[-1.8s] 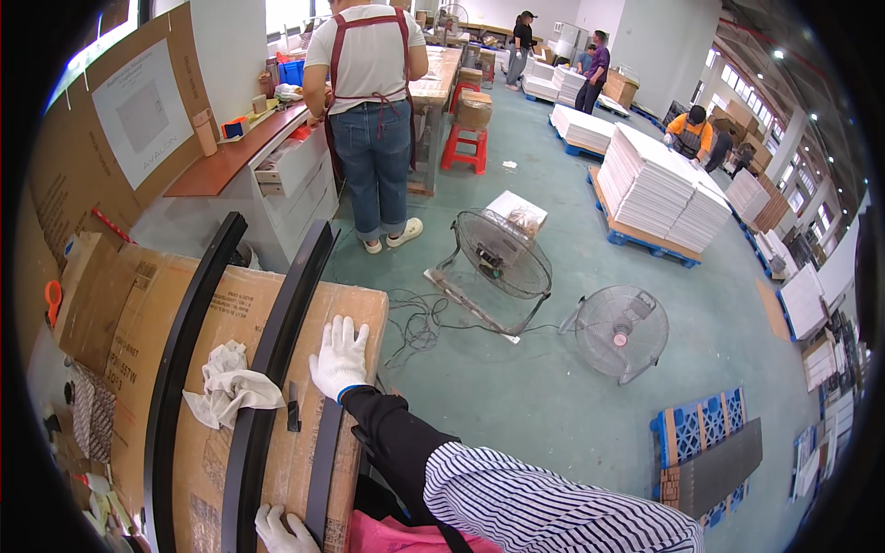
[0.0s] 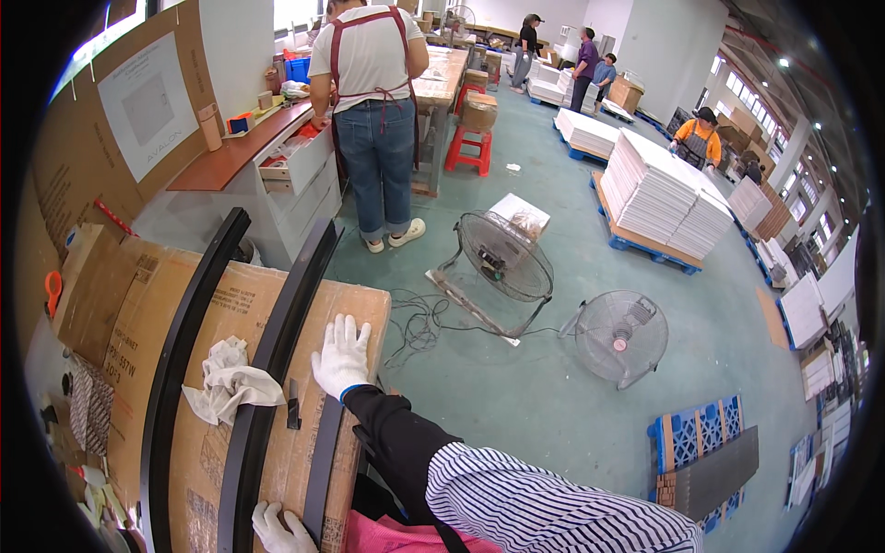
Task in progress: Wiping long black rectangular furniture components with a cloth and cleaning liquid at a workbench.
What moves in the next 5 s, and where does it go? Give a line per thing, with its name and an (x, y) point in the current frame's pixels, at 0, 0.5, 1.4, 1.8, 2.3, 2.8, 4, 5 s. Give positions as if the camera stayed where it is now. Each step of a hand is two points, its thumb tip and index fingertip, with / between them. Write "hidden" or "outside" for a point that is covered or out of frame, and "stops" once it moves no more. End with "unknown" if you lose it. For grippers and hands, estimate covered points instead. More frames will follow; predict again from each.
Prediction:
long flat black strip: (319, 477) (319, 477) (319, 477) (319, 477) (319, 477) (319, 477) (319, 477) (326, 445)
left hand: (287, 513)/(277, 506) (287, 512)/(278, 505) (287, 512)/(278, 505) (287, 511)/(278, 505) (285, 511)/(279, 505) (286, 511)/(280, 506) (279, 513)/(263, 500) (328, 468)/(301, 453)

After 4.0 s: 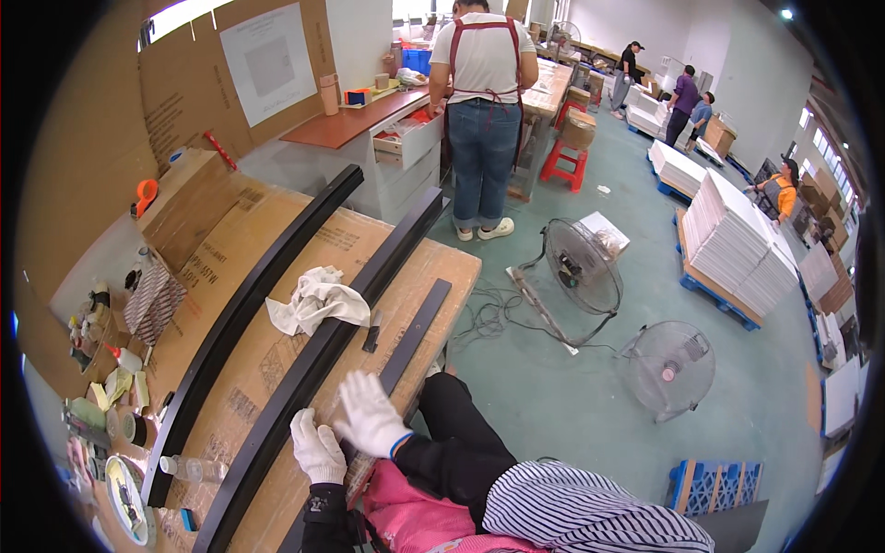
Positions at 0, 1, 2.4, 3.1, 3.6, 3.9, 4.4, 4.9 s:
long flat black strip: (389, 380) (406, 355) (391, 429) (473, 469) (469, 440) (475, 416) (509, 394) (516, 387)
left hand: (322, 426)/(312, 409) (388, 393)/(369, 373) (332, 527)/(308, 507) (373, 552)/(358, 537) outside (376, 535)/(358, 520) (392, 513)/(383, 498) (359, 548)/(344, 528)
right hand: (342, 417)/(351, 378) (416, 292)/(436, 264) (394, 464)/(390, 472) (509, 331)/(506, 343) (646, 282)/(641, 284) (465, 408)/(431, 409) (454, 404)/(430, 442) (515, 321)/(486, 333)

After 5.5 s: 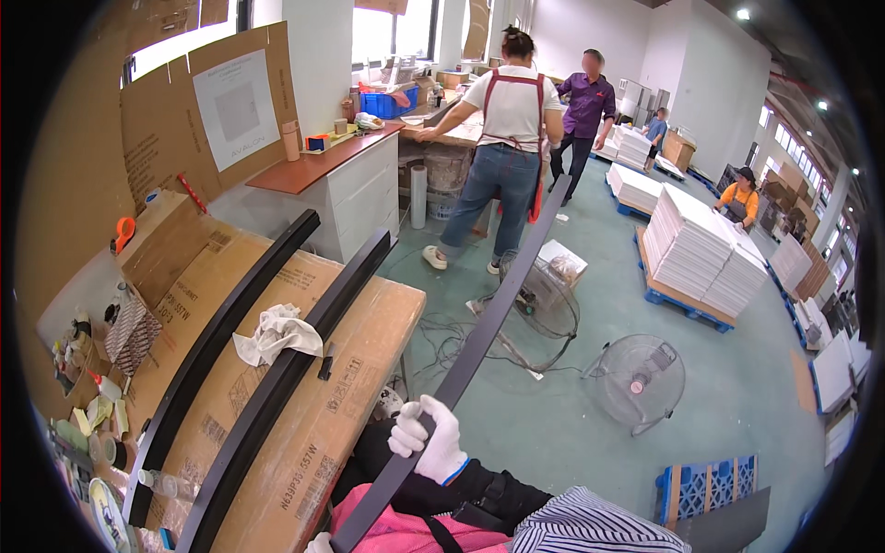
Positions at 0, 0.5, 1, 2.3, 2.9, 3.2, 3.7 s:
long flat black strip: (456, 382) (466, 370) (481, 365) (482, 366) (488, 367) (491, 366) (500, 367)
left hand: outside/(327, 535) outside outside outside outside outside outside
right hand: (424, 396)/(411, 412) (455, 361)/(441, 377) (466, 359)/(452, 373) (462, 366)/(446, 379) (469, 365)/(450, 378) (474, 364)/(456, 377) (481, 366)/(464, 380)

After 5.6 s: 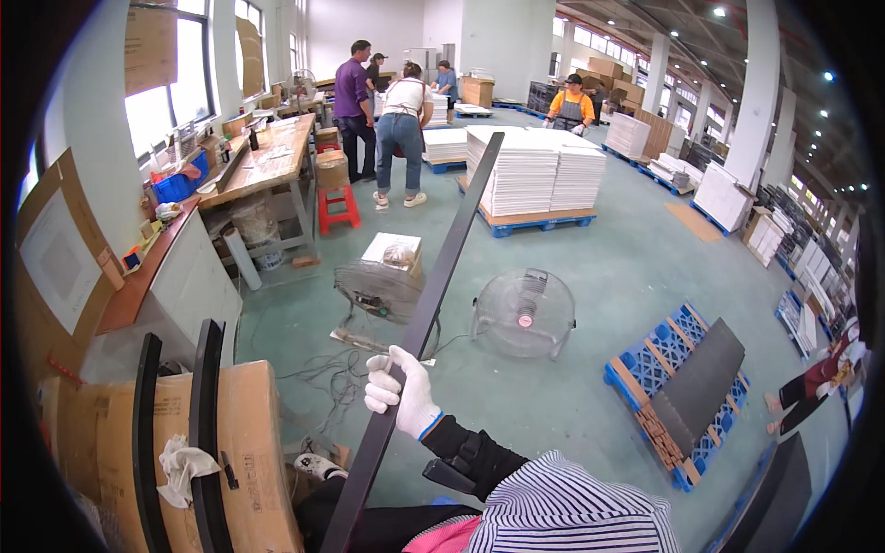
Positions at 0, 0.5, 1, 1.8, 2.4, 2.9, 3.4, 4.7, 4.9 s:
long flat black strip: (415, 339) (405, 336) (420, 338) (417, 333) (423, 336) (407, 354) (372, 395) (362, 456) (359, 461)
left hand: outside outside outside (370, 511)/(344, 502) (363, 541)/(345, 539) outside outside unknown
right hand: (393, 347)/(375, 364) (385, 360)/(362, 380) (402, 349)/(382, 366) (380, 387)/(358, 400) (357, 468)/(339, 469) (376, 414)/(355, 416) (346, 420)/(334, 425) (357, 312)/(349, 320) (360, 312)/(354, 318)

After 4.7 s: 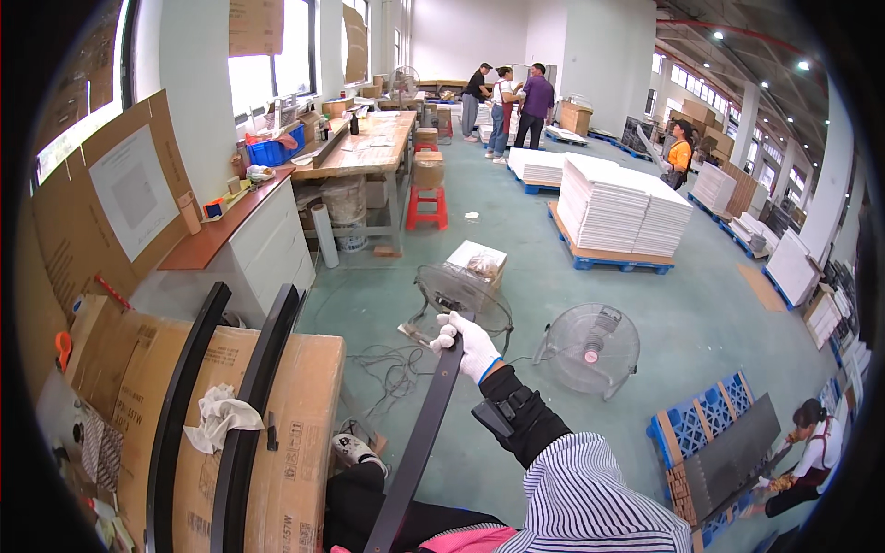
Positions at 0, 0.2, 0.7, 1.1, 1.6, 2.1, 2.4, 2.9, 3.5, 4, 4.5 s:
long flat black strip: (418, 449) (418, 453) (420, 455) (420, 473) (407, 519) (379, 548) outside outside outside (394, 535) (309, 549)
right hand: (453, 311)/(444, 317) (456, 312)/(448, 316) (454, 316)/(449, 318) (458, 325)/(447, 330) (475, 328)/(444, 339) (438, 355)/(397, 383) (399, 417)/(372, 437) (390, 450)/(373, 462) (387, 478)/(391, 490) (387, 481)/(394, 494) (300, 431)/(297, 442)

